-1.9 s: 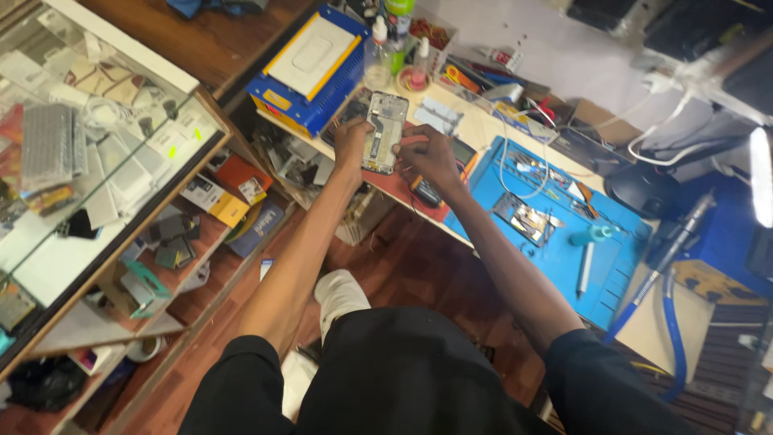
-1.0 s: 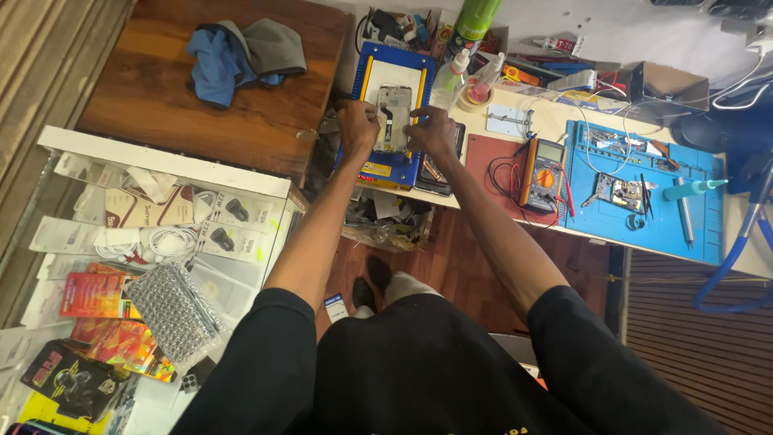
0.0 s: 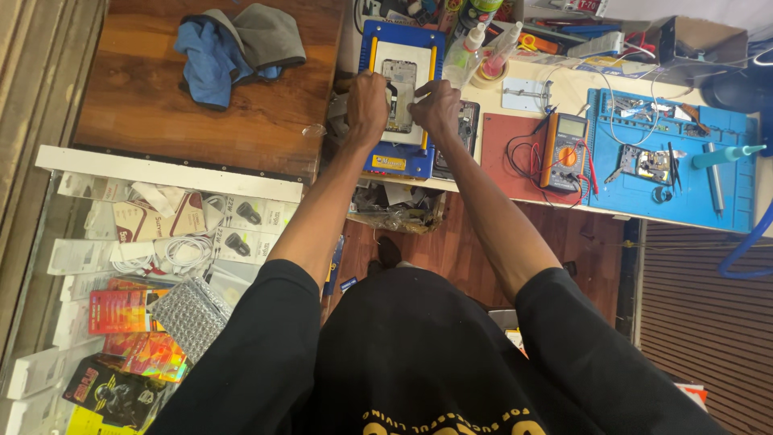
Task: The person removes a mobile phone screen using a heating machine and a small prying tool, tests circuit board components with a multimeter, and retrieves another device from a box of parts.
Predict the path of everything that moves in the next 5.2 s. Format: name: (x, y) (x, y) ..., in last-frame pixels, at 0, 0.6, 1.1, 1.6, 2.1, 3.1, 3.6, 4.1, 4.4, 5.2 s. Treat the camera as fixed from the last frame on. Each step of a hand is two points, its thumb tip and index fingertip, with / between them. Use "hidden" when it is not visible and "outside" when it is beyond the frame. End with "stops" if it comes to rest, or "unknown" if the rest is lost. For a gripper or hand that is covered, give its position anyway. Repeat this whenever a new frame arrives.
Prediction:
left hand: (375, 88)/(380, 88) (386, 100)/(387, 105) (395, 116)/(400, 102) (390, 116)/(395, 101) (383, 110)/(394, 103) (366, 128)/(392, 108) (375, 119)/(381, 116) (373, 118)/(383, 113) (377, 119)/(384, 117) (376, 123)/(385, 119)
right hand: (411, 105)/(421, 95) (420, 131)/(419, 119) (427, 189)/(417, 142) (409, 189)/(425, 155) (413, 134)/(406, 115) (420, 132)/(406, 110) (416, 130)/(405, 115) (414, 129)/(405, 119) (417, 128)/(407, 118) (420, 134)/(408, 119)

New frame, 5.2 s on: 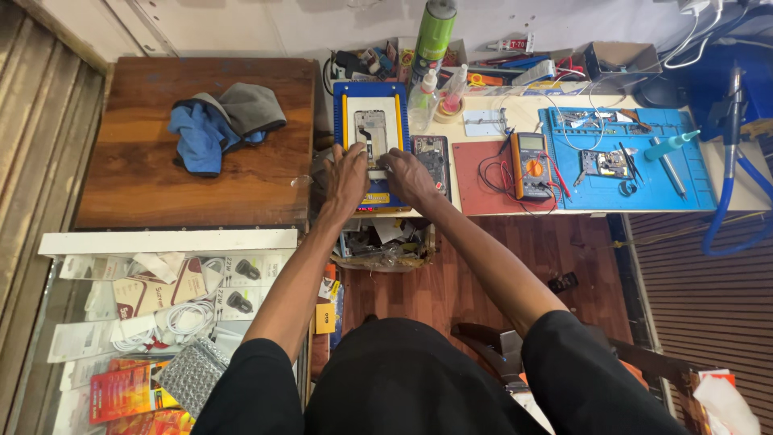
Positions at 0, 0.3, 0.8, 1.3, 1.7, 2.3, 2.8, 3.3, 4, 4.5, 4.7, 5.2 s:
left hand: (353, 170)/(361, 166) (353, 168)/(360, 167) (355, 168)/(361, 165) (367, 174)/(365, 163) (366, 168)/(364, 157) (362, 159)/(368, 148) (366, 154)/(370, 146) (365, 162)/(368, 141) (397, 156)/(403, 130) (394, 163)/(400, 130) (395, 161)/(402, 128) (400, 139)/(386, 102)
right hand: (394, 171)/(381, 160) (389, 170)/(379, 162) (387, 172)/(380, 163) (377, 163)/(382, 160) (378, 162)/(382, 161) (380, 159)/(383, 154) (380, 153)/(373, 147) (380, 152)/(374, 145) (342, 152)/(343, 123) (342, 152)/(340, 131) (343, 150)/(341, 130) (344, 146)/(343, 117)

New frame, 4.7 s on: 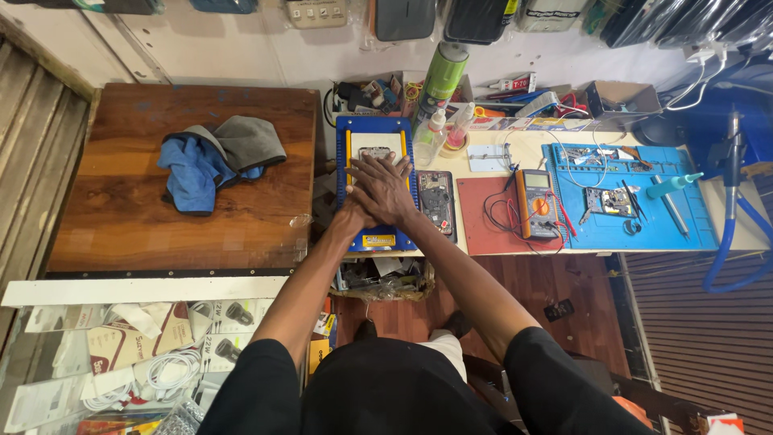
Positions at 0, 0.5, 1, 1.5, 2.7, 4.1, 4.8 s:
left hand: (401, 198)/(409, 165) (406, 176)/(392, 140) (409, 179)/(397, 141) (401, 172)/(397, 141) (402, 174)/(397, 140) (405, 177)/(397, 141) (398, 173)/(397, 140)

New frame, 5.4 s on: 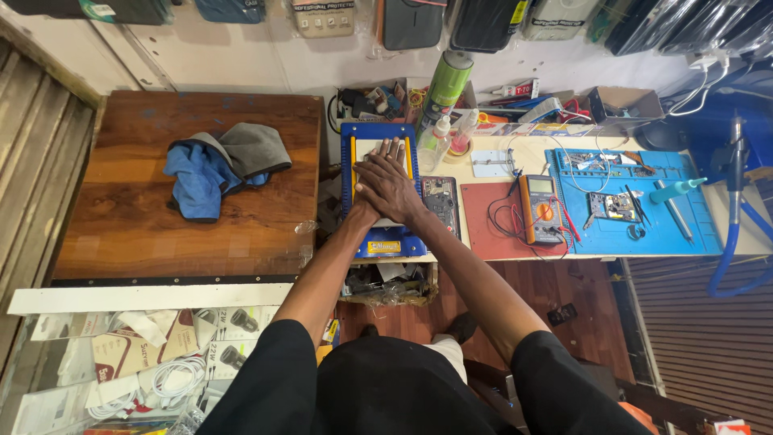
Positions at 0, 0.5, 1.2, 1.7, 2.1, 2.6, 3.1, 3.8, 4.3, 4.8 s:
red suction cup: hidden hidden hidden (575, 108) (616, 85) (610, 91) (635, 83) (594, 86) (528, 127) (537, 133)
white cable: (588, 155) (588, 155) (588, 155) (584, 144) (581, 139) (581, 139) (579, 140) (603, 139) (558, 148) (581, 144)
left hand: (405, 180)/(400, 146) (454, 188)/(453, 176) (576, 149)/(576, 141) (581, 122)/(577, 118) (577, 121)/(571, 117) (577, 124)/(570, 118) (584, 109)/(581, 97) (596, 81)/(581, 82) (527, 107)/(524, 116) (544, 112)/(535, 121)
right hand: (359, 187)/(356, 167) (434, 171)/(433, 161) (587, 140)/(591, 130) (595, 109)/(584, 107) (615, 91)/(613, 93) (614, 91)/(617, 94) (640, 84)/(638, 87) (609, 99)/(613, 93) (570, 151)/(558, 141) (605, 102)/(604, 98)

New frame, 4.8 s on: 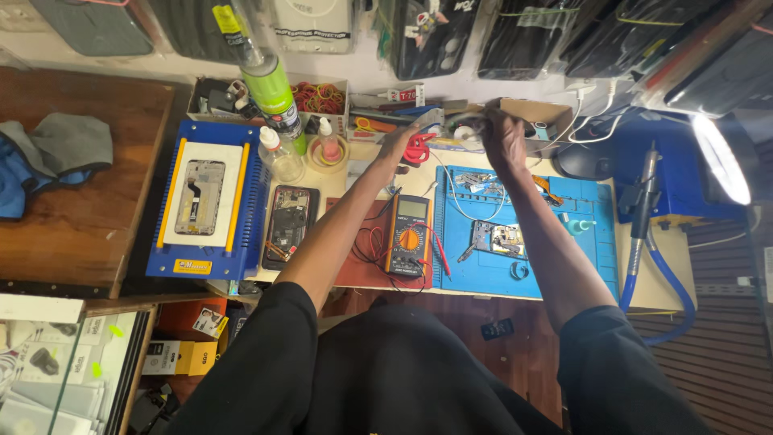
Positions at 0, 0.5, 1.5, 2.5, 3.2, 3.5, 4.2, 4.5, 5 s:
red suction cup: (417, 149) (472, 157) (512, 209) (460, 219) (313, 195) (216, 172) (187, 183) (189, 176) (201, 177)
teal squeeze bottle: (577, 226) (577, 226) (569, 223) (537, 230) (325, 215) (250, 202) (205, 159) (210, 146) (221, 148)
left hand: (418, 127)/(418, 134) (477, 133)/(489, 146) (517, 182)/(527, 199) (464, 188)/(477, 208) (294, 162)/(325, 179) (166, 143)/(223, 155) (195, 190)/(181, 171) (196, 184)/(185, 163) (204, 188)/(187, 173)
right hand: (484, 121)/(483, 116) (504, 165)/(502, 162) (549, 225)/(577, 220) (515, 222)/(540, 224) (314, 217)/(334, 204) (238, 204)/(257, 183) (205, 167)/(211, 131) (213, 162)/(222, 116) (223, 161)/(227, 134)

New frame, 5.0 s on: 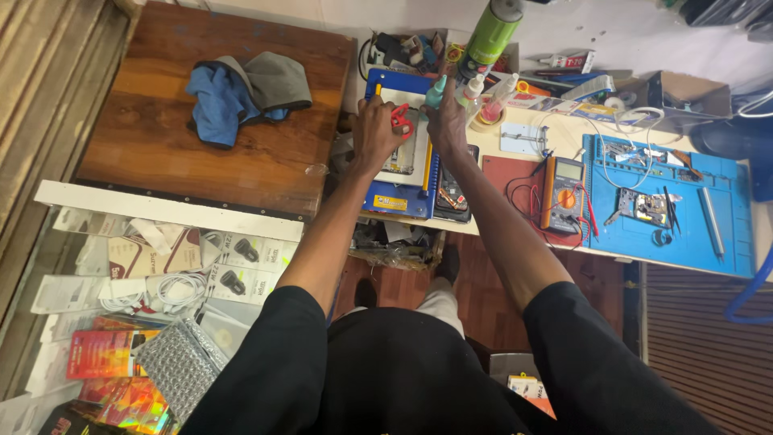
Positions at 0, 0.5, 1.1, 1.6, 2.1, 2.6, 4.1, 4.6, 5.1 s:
red suction cup: (401, 122) (400, 118) (400, 116) (401, 117) (398, 119) (413, 128) (456, 136) (432, 131) (415, 142)
teal squeeze bottle: (435, 94) (434, 92) (435, 91) (436, 92) (442, 108) (478, 128) (517, 172) (506, 175) (506, 175)
left hand: (404, 133)/(393, 116) (404, 125)/(392, 112) (401, 128)/(392, 108) (402, 128)/(391, 114) (397, 125)/(391, 111) (418, 133)/(409, 112) (462, 144)/(453, 122) (432, 137)/(427, 119) (413, 153)/(413, 140)
right hand: (426, 108)/(442, 81) (425, 111)/(444, 73) (424, 109)/(443, 73) (424, 109)/(442, 74) (429, 118)/(454, 91) (461, 137)/(485, 122) (499, 175)/(543, 148) (450, 136)/(456, 116) (424, 139)/(431, 129)

